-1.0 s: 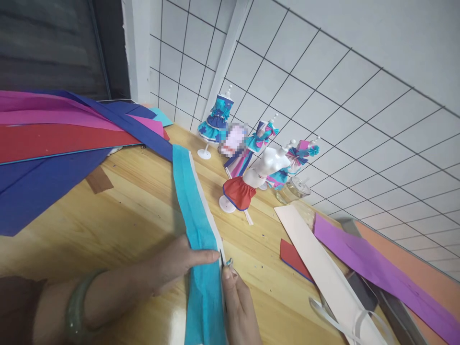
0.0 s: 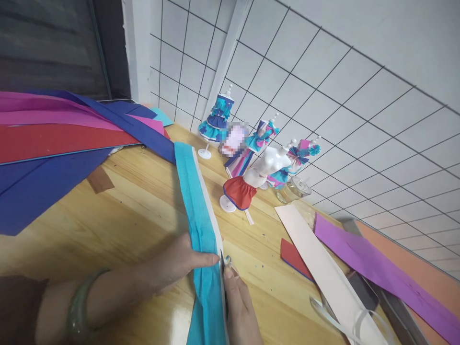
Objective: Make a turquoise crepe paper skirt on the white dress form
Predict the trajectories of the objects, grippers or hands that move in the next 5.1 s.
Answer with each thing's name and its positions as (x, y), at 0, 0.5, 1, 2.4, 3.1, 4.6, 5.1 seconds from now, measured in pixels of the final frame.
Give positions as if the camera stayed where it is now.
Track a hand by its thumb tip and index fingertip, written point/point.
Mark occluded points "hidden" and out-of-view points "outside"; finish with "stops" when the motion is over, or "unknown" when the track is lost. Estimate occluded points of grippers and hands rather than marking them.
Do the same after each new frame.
turquoise crepe paper strip with white edge: (204, 242) (205, 244) (205, 247) (204, 253) (207, 251) (205, 256) (205, 252)
left hand: (223, 259)/(221, 252) (223, 263)/(223, 254) (224, 263)/(229, 249) (221, 250)/(218, 243) (225, 259)/(218, 255) (220, 246)/(218, 246) (222, 254)/(220, 247)

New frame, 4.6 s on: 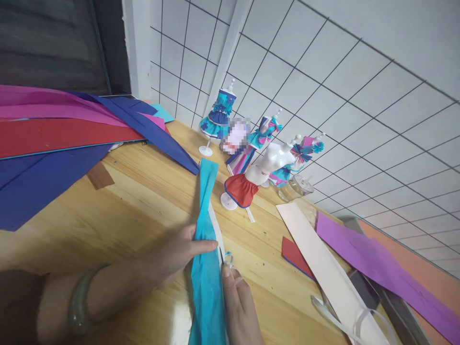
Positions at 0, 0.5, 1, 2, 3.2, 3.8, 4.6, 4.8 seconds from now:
small black and yellow scissors: (222, 264) (223, 263) (224, 262) (227, 263) (248, 263) (251, 264) (233, 285) (232, 285)
left hand: (221, 243)/(220, 244) (223, 252)/(221, 245) (224, 254)/(222, 246) (223, 255)/(222, 246) (222, 265)/(227, 253) unknown
right hand: (225, 266)/(215, 266) (230, 269)/(219, 259) (229, 268)/(219, 261) (232, 264)/(220, 254) (231, 263)/(241, 236) (235, 262)/(242, 241) (240, 274)/(224, 296) (236, 272)/(226, 301)

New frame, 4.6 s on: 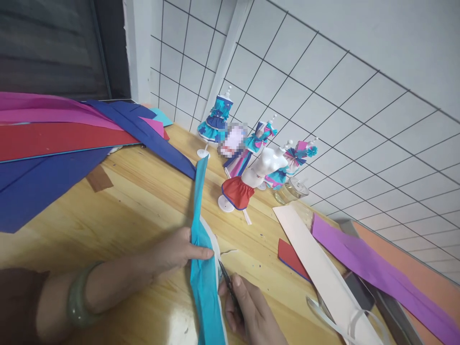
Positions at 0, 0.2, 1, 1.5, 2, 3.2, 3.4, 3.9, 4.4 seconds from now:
small black and yellow scissors: (229, 286) (228, 286) (223, 276) (222, 276) (222, 274) (221, 274) (222, 273) (218, 279) (223, 272)
left hand: (218, 254)/(215, 252) (219, 254)/(216, 250) (220, 265)/(220, 258) (219, 265)/(219, 259) (220, 264)/(222, 257) (220, 266)/(221, 261) (221, 254)/(220, 257) (212, 218)/(210, 220) (213, 223)/(212, 225)
right hand: (236, 274)/(220, 298) (232, 273)/(222, 302) (226, 259)/(216, 287) (225, 260)/(213, 285) (229, 262)/(210, 266) (224, 259)/(217, 287) (225, 259)/(218, 288) (220, 263)/(215, 294) (228, 270)/(214, 275)

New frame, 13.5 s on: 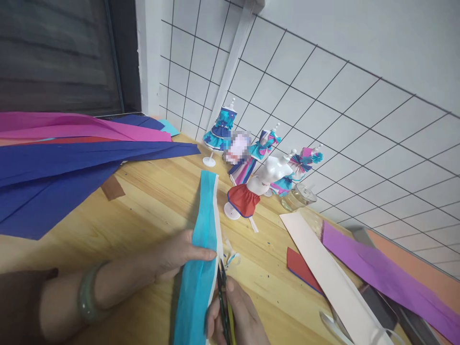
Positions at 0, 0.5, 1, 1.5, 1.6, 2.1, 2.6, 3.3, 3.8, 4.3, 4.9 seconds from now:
turquoise crepe paper strip with white edge: (201, 260) (207, 254) (211, 257) (212, 259) (212, 259) (213, 259) (213, 259) (213, 257) (213, 257) (213, 256) (206, 260)
small black and yellow scissors: (224, 298) (226, 289) (227, 286) (227, 285) (227, 285) (228, 284) (228, 284) (229, 279) (229, 280) (230, 278) (224, 278)
left hand: (218, 257)/(221, 250) (224, 262)/(223, 254) (227, 272)/(226, 261) (227, 276)/(225, 265) (227, 276)/(225, 265) (228, 277)/(225, 265) (229, 277)/(227, 265) (228, 277)/(226, 265) (227, 277)/(227, 264) (229, 259)/(227, 259) (225, 250)/(222, 250)
right hand: (227, 274)/(205, 295) (230, 271)/(213, 298) (233, 272)/(218, 275) (232, 269)/(215, 302) (232, 269)/(216, 301) (232, 269)/(220, 303) (232, 269)/(220, 301) (231, 270)/(221, 295) (231, 271)/(220, 291) (231, 271)/(221, 292) (223, 286)/(220, 275)

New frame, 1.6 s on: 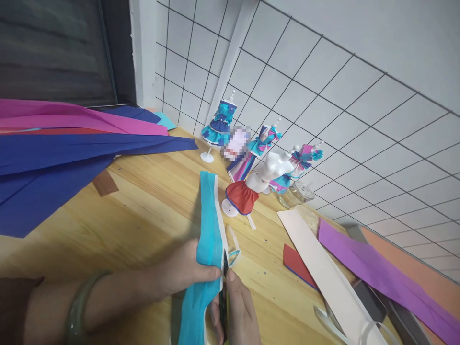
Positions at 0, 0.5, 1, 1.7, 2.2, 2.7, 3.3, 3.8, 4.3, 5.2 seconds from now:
small black and yellow scissors: (224, 284) (225, 283) (225, 282) (226, 277) (225, 278) (227, 276) (220, 276) (221, 272) stops
left hand: (224, 274)/(222, 263) (225, 275)/(222, 263) (226, 275)/(224, 263) (225, 275)/(223, 263) (224, 275)/(224, 262) (226, 257)/(224, 257) (222, 248)/(219, 248) (225, 254)/(223, 253) stops
right hand: (230, 267)/(212, 300) (229, 267)/(216, 302) (229, 268)/(217, 299) (229, 268)/(217, 293) (228, 269)/(216, 289) (228, 269)/(218, 290) (220, 284)/(216, 273) (225, 277)/(215, 270) (217, 297)/(220, 278) (225, 276)/(216, 274)

